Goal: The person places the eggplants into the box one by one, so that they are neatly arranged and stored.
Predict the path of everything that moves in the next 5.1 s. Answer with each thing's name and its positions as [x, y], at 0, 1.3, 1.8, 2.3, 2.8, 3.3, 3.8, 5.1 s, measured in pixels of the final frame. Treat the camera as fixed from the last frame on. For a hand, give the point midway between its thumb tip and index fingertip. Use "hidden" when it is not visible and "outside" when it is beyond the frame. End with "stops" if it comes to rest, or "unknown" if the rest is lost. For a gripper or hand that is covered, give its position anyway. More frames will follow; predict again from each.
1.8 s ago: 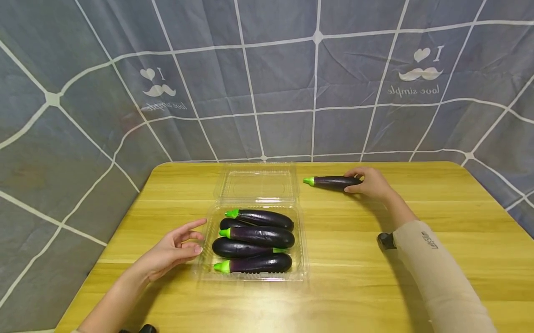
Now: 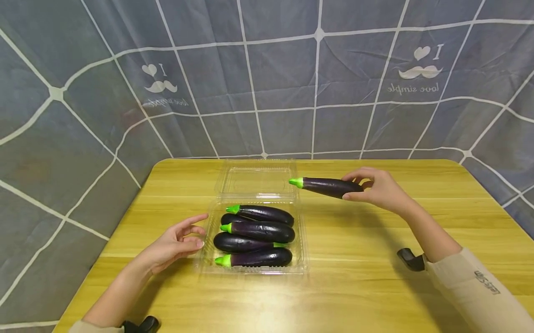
purple eggplant with green stem: [327, 187] [279, 226] [266, 236] [258, 245] stops
right hand: [341, 190] [294, 226] [280, 237] [271, 246] [267, 248] [262, 249] [264, 245] [301, 191]

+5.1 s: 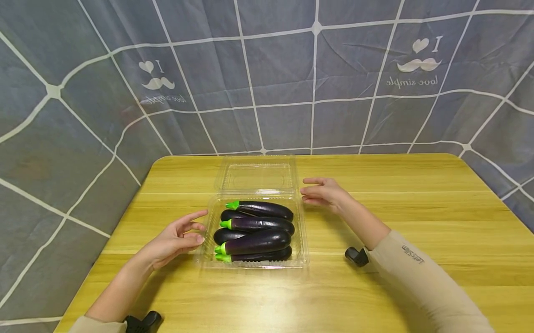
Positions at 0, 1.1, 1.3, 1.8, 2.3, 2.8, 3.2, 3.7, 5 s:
right hand: [301, 186] [295, 190] [295, 189] [296, 188] [295, 190] [295, 192] [295, 195] [300, 201] [296, 197]

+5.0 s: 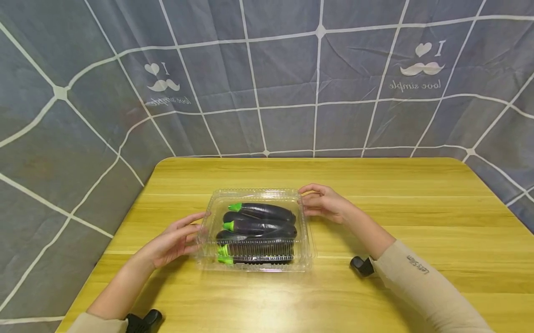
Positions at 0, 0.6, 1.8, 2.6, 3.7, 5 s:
left hand: [202, 220] [204, 222] [202, 231] [201, 237] stops
right hand: [299, 199] [307, 206] [305, 232] [303, 235] stops

